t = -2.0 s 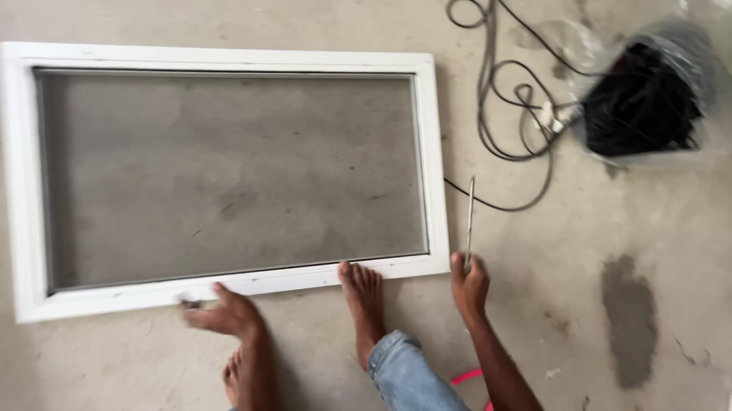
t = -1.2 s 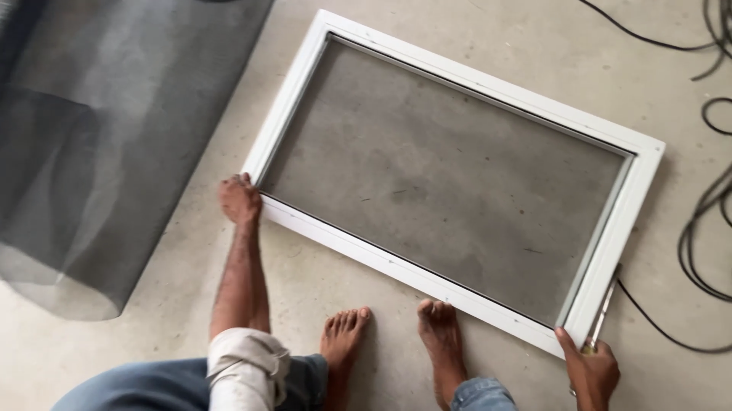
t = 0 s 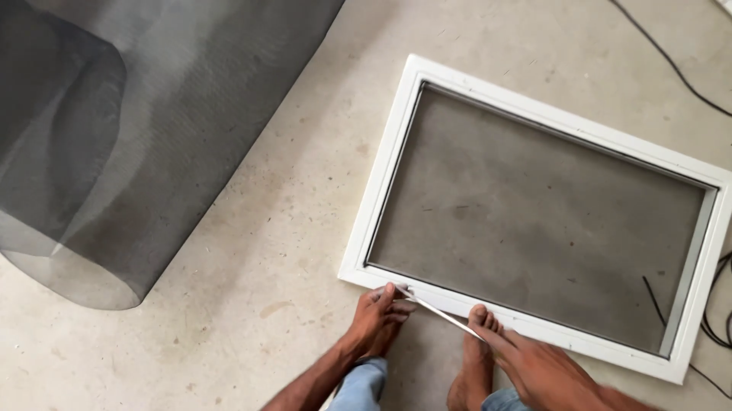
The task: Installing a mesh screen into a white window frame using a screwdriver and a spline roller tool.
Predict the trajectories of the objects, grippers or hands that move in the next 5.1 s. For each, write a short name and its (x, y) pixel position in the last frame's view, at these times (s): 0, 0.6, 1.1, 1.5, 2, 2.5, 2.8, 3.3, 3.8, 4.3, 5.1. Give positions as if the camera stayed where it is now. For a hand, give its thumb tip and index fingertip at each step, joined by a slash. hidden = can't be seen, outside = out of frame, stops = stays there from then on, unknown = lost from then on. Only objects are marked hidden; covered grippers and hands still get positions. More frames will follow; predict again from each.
long screwdriver with yellow handle: (457, 323) (428, 297) (426, 293) (404, 282) (414, 297) (416, 302) (412, 290) (405, 292) (406, 288) (380, 282) (401, 303)
small metal blade: (376, 296) (369, 277) (367, 279) (364, 277) hidden hidden hidden hidden hidden hidden hidden
left hand: (392, 284)/(407, 291) (382, 268)/(394, 272) (381, 268)/(394, 271) (374, 266)/(390, 265) (378, 272)/(389, 272) (376, 267)/(387, 271) (373, 263)/(384, 267) (364, 263)/(380, 260) (363, 261)/(378, 261) (360, 261)/(371, 263) (360, 265)/(372, 266)
right hand: (503, 361)/(478, 325) (464, 326)/(440, 296) (469, 325)/(440, 294) (447, 315)/(416, 283) (456, 335)/(427, 298) (442, 329)/(429, 304) (437, 318)/(425, 294) (448, 334)/(422, 294) (455, 325)/(421, 287) (407, 320)/(398, 290) (420, 324)/(407, 302)

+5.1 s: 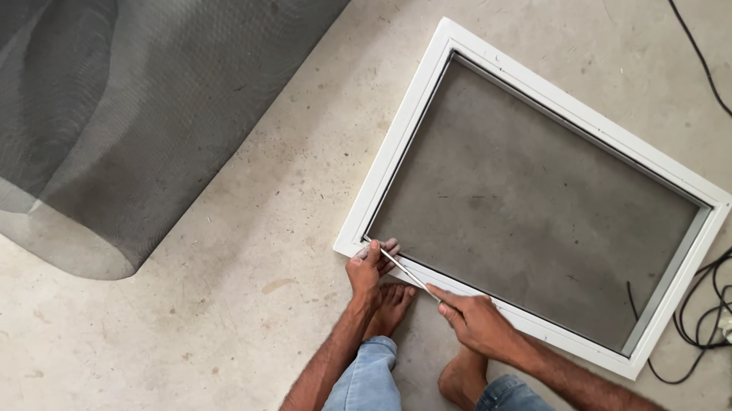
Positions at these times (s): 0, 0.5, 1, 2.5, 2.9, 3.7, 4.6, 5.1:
long screwdriver with yellow handle: (421, 284) (408, 258) (426, 289) (437, 268) (433, 259) (443, 292) (419, 272) (418, 270)
left hand: (375, 241)/(385, 242) (370, 236)/(385, 241) (381, 245)/(396, 247) (381, 240)/(396, 243) (377, 240)/(392, 243) (376, 258)/(366, 241) (375, 266)/(363, 246) (373, 273)/(368, 247)
right hand: (440, 307)/(427, 284) (435, 281)/(418, 262) (446, 321)/(433, 289) (459, 278)/(440, 267) (454, 268)/(437, 259) (472, 329)/(458, 293) (446, 301)/(434, 273) (443, 299)/(433, 272)

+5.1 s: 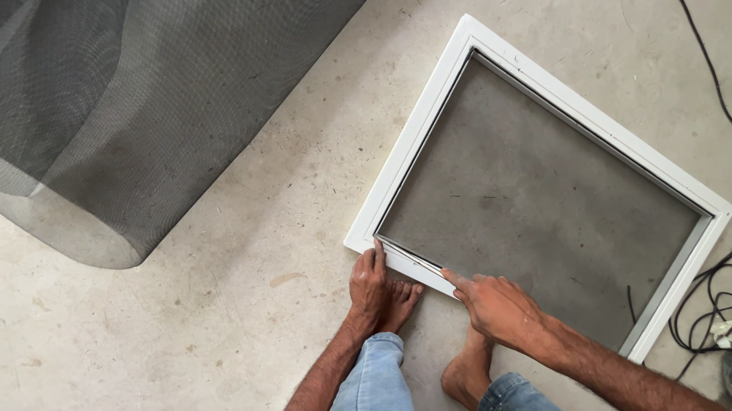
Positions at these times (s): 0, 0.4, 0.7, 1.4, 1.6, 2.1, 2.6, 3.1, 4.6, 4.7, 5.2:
long screwdriver with yellow handle: (430, 266) (433, 257) (436, 251) (436, 250) (436, 249) (431, 236) (438, 240) (446, 234) (442, 261) (441, 255) (443, 261)
left hand: (379, 267)/(376, 241) (389, 274)/(376, 241) (417, 283)/(375, 242) (420, 283)/(378, 241) (420, 283)/(377, 240) (416, 283)/(374, 242) (418, 285)/(375, 241) (417, 282)/(378, 241) (443, 236)/(425, 249) (441, 232)/(423, 245) (406, 226)/(402, 247)
right hand: (456, 295)/(445, 269) (460, 282)/(449, 257) (463, 277)/(455, 255) (465, 272)/(454, 251) (464, 269)/(455, 250) (463, 251)/(450, 237) (469, 254)/(454, 239) (478, 242)/(465, 235) (473, 298)/(444, 262) (471, 274)/(447, 255) (414, 248)/(417, 235)

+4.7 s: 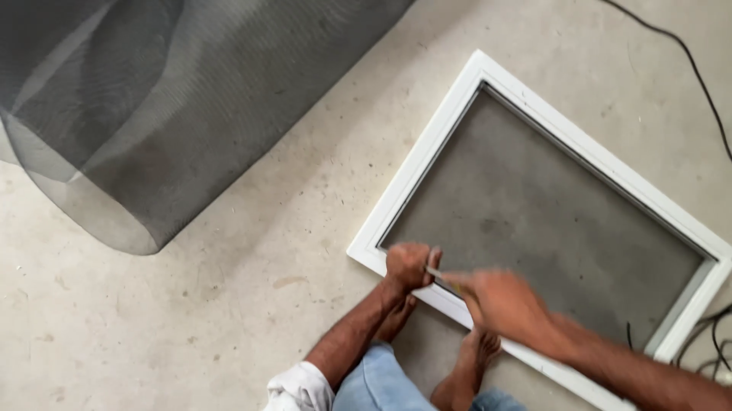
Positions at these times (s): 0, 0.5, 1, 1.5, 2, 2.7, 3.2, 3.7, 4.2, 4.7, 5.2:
long screwdriver with yellow handle: (437, 274) (439, 280) (442, 285) (444, 277) (442, 272) (422, 264) (440, 296) (439, 291) (431, 279) (435, 295) (429, 282)
left hand: (440, 251)/(422, 264) (406, 244)/(402, 265) (447, 258)/(430, 271) (446, 251)/(430, 265) (444, 248)/(429, 263) (424, 239)/(419, 253) (440, 267)/(426, 271) (434, 268)/(421, 273) (435, 255)/(419, 269) (434, 264)/(420, 273) (430, 258)/(416, 269)
right hand: (465, 293)/(443, 274) (411, 265)/(414, 253) (461, 309)/(451, 278) (469, 303)/(459, 276) (468, 296)/(457, 270) (454, 296)/(433, 258) (461, 320)/(453, 297) (458, 311)/(447, 294) (444, 294)/(435, 280) (454, 320)/(442, 292) (445, 302)/(434, 278)

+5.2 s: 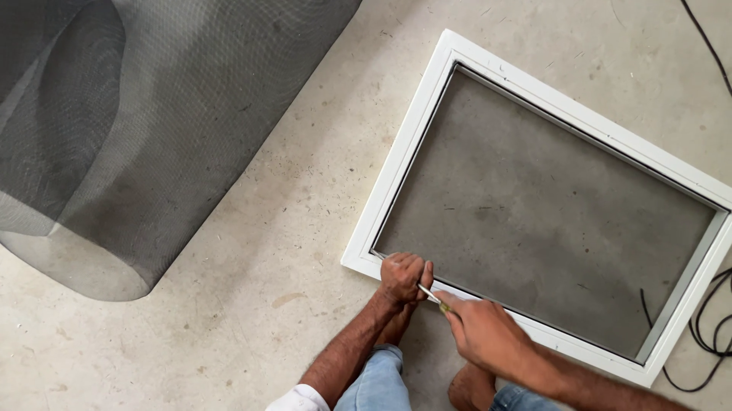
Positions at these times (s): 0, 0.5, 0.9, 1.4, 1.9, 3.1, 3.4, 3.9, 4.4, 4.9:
white window frame with mesh: (549, 213) (549, 213) (549, 213) (549, 213) (572, 284) (553, 294) (559, 303) stops
long screwdriver with yellow handle: (429, 293) (428, 282) (429, 284) (426, 307) (600, 368) (497, 265) (479, 287) (481, 272) (485, 268) (477, 256)
left hand: (429, 265)/(416, 278) (425, 256)/(417, 274) (424, 257)/(416, 275) (418, 265)/(405, 280) (370, 277)/(356, 274) (401, 252)/(382, 259) (440, 257)/(448, 230) (461, 245)/(462, 238) (463, 241)/(459, 237) (455, 229)/(461, 230)
right hand: (446, 314)/(434, 289) (473, 316)/(443, 281) (474, 315)/(445, 282) (464, 345)/(448, 304) (604, 410)/(589, 402) (506, 300)/(511, 292) (494, 317)/(500, 303) (501, 306)/(503, 292) (505, 299)/(506, 281) (491, 288)/(497, 284)

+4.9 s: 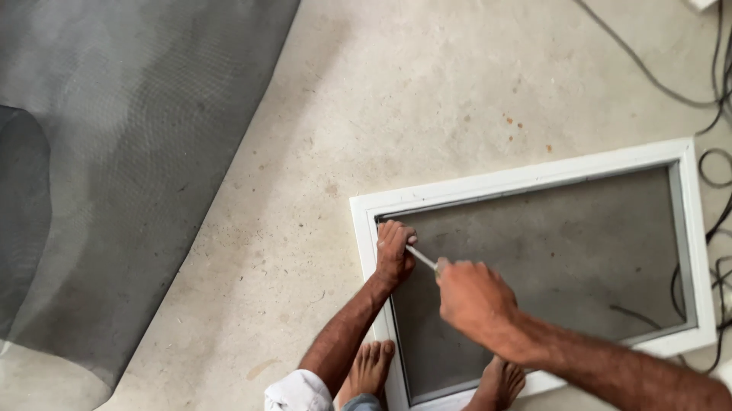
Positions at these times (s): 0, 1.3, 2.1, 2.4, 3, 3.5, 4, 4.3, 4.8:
long screwdriver with yellow handle: (424, 259) (430, 263) (427, 258) (417, 253) (419, 282) (417, 277) (418, 274) (415, 269) (416, 281)
right hand: (442, 284)/(449, 279) (452, 291)/(449, 263) (448, 280)/(445, 258) (433, 272)/(437, 270) (435, 309)/(431, 293) (432, 302)/(426, 287) (431, 291)/(423, 287) (427, 293)/(420, 296) (427, 302)/(423, 291)

